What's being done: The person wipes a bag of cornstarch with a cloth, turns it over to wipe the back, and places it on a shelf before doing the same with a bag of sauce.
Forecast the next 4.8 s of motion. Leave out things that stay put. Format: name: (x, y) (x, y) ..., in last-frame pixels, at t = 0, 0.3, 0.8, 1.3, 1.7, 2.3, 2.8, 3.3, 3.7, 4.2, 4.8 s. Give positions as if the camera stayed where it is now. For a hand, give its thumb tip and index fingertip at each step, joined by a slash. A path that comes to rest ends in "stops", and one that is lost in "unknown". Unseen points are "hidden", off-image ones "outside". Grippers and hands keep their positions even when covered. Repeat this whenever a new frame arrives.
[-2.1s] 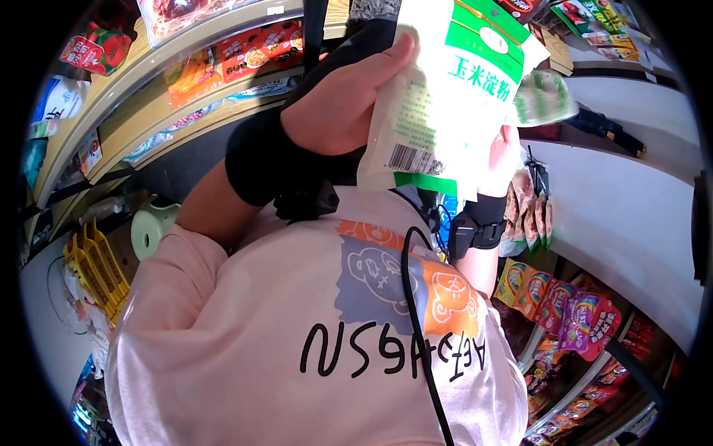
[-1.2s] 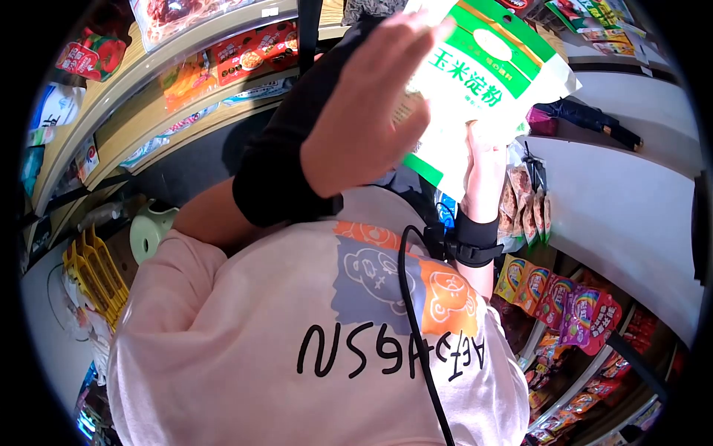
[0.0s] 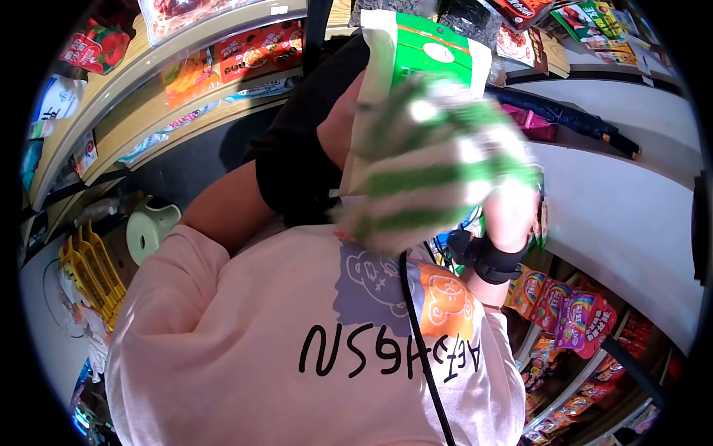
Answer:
green and white cornstarch bag: (421, 67) (418, 114) (404, 71) (387, 69) (394, 89) (389, 70) (398, 85) (423, 107) (473, 117) (554, 176) hidden
green and white striped cloth: (429, 167) (601, 121) (377, 154) (445, 175) (457, 57) (460, 157) (409, 107) (343, 57) (357, 104) stops
left hand: (372, 68)/(424, 79) (385, 78)/(425, 85) (372, 53)/(420, 52) (336, 45)/(386, 43) (336, 44)/(402, 45) (353, 41)/(402, 45) (318, 69)/(356, 63) (412, 78)/(444, 77) (460, 108)/(460, 103) (545, 180)/(559, 155) unknown
right hand: (471, 188)/(474, 163) (541, 148)/(560, 122) (421, 192)/(396, 153) (467, 146)/(460, 139) (452, 119)/(454, 96) (491, 165)/(476, 152) (461, 124)/(436, 100) (460, 136)/(435, 111) (476, 153)/(478, 116) (536, 196)/(546, 166) (623, 298)/(644, 253)

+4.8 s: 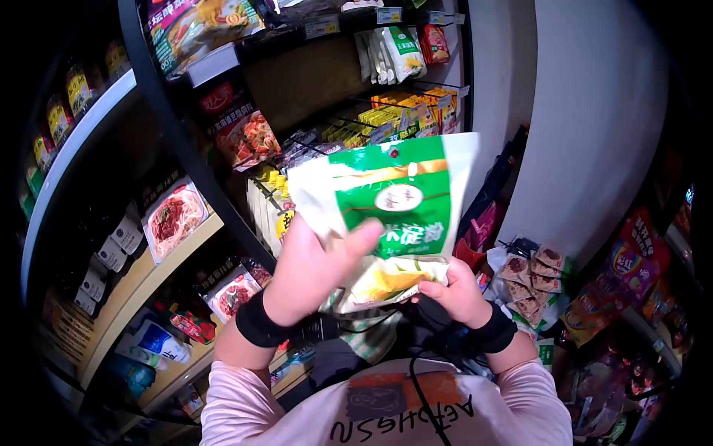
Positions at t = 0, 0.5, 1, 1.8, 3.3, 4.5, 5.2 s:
green and white cornstarch bag: (392, 229) (437, 138) (433, 84) (426, 45) (426, 47) (410, 53) hidden
left hand: (374, 223)/(370, 188) (392, 76)/(422, 82) (422, 85)/(423, 79) (419, 59)/(408, 38) (415, 58)/(412, 43) (410, 43)/(410, 46) (385, 274)/(401, 259)
right hand: (417, 287)/(408, 258) (470, 179)/(457, 170) (460, 108)/(454, 98) (441, 64)/(439, 61) (438, 62)/(437, 59) (434, 80)/(430, 66) (508, 260)/(501, 246)

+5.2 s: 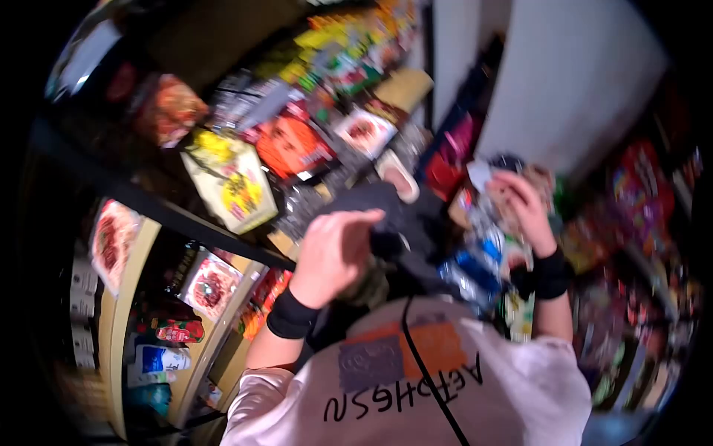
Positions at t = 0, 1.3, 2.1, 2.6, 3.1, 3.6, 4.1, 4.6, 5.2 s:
green and white striped cloth: (365, 284) (365, 284) (365, 284) (365, 284) (365, 284) (365, 284) (365, 284) (395, 289) (397, 185)
green and white cornstarch bag: hidden (538, 282) (431, 224) (304, 269) (317, 268) (297, 272) (300, 275) (299, 278) (312, 272)
left hand: (359, 239)/(376, 217) (362, 280)/(370, 264) (341, 280)/(345, 261) (291, 283)/(293, 271) (305, 287)/(303, 275) (275, 286)/(286, 275) (286, 288)/(293, 277) (287, 290)/(291, 276) (296, 285)/(300, 272)
right hand: (507, 195)/(497, 178) (530, 300)/(526, 301) (496, 228)/(488, 230) (352, 263)/(344, 261) (363, 285)/(358, 281) (361, 296)/(349, 283) (358, 289)/(349, 282) (361, 286)/(354, 276) (381, 198)/(383, 198)

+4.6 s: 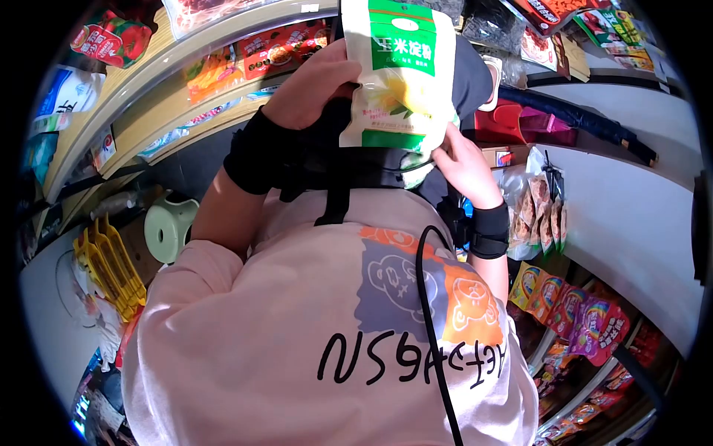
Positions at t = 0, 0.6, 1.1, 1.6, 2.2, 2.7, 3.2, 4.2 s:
green and white striped cloth: (417, 169) (539, 111) (388, 102) (408, 64) (424, 68) (451, 67) (559, 129) (420, 119)
green and white cornstarch bag: (401, 72) (413, 81) (426, 75) (425, 86) (421, 92) (421, 95) (460, 94) (426, 25)
left hand: (366, 69)/(383, 58) (375, 74)/(385, 63) (384, 84)/(399, 61) (387, 80)/(399, 60) (384, 93)/(396, 74) (403, 87)/(412, 77) (408, 74)/(418, 60) (417, 97)/(440, 79)
right hand: (434, 152)/(435, 132) (565, 129)/(564, 129) (390, 140)/(383, 91) (419, 71)/(422, 33) (457, 84)/(459, 47) (459, 88)/(465, 59) (527, 120)/(516, 94) (434, 120)/(457, 67)

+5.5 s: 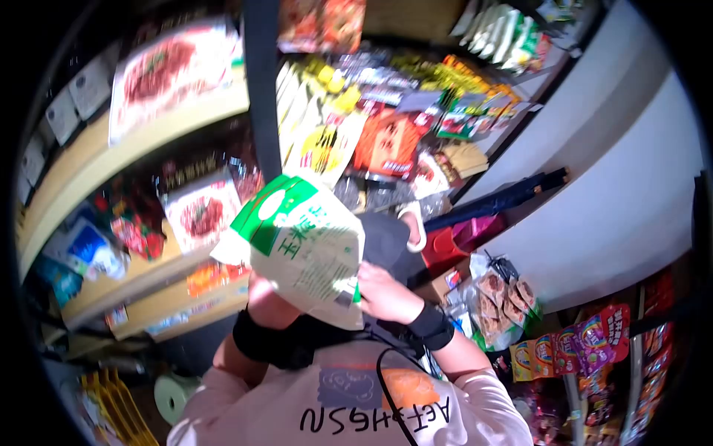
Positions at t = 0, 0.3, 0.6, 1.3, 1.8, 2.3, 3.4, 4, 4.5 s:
green and white cornstarch bag: (303, 245) (355, 217) (533, 230) (565, 240) (573, 245) (578, 109) (548, 46) (532, 43) (531, 37)
left hand: (272, 253)/(303, 231) (323, 233)/(357, 204) (539, 262)/(546, 193) (545, 234)/(543, 217) (551, 241)/(545, 223) (582, 118)/(577, 116) (544, 48)/(544, 43) (524, 52)/(524, 50) (519, 50)/(529, 40)
right hand: (355, 298)/(343, 273) (424, 318)/(453, 232) (503, 276)/(531, 236) (616, 244)/(641, 236) (618, 209)/(605, 214) (584, 125)/(598, 117) (544, 67)/(551, 64) (530, 64)/(538, 59) (517, 42)/(531, 48)

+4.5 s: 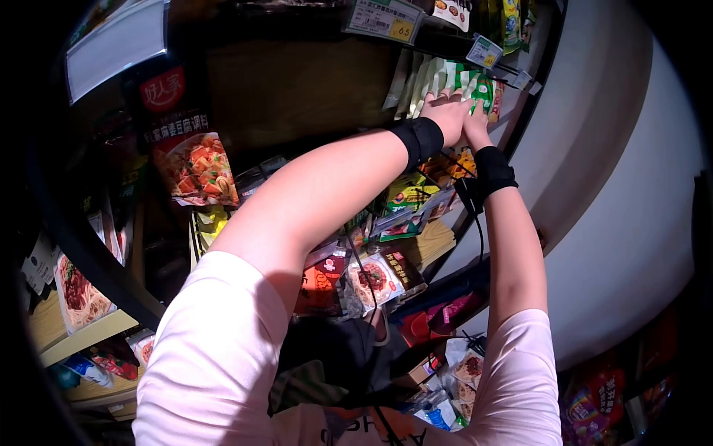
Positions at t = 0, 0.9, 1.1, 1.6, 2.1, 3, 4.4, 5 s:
green and white striped cloth: (301, 385) (301, 385) (301, 385) (301, 385) (301, 385) hidden (279, 388) (307, 442)
green and white cornstarch bag: hidden hidden outside outside outside (267, 444) (253, 435) (254, 428)
left hand: (455, 122)/(467, 102) outside outside (320, 434)/(335, 422) (313, 439)/(325, 426) (264, 427)/(274, 410) (259, 407)/(266, 397) (256, 403)/(266, 401)
right hand: (458, 102)/(479, 102) (533, 383)/(536, 359) (519, 435)/(519, 423) outside outside outside/(295, 438) (276, 420)/(255, 405) (305, 445)/(295, 435)

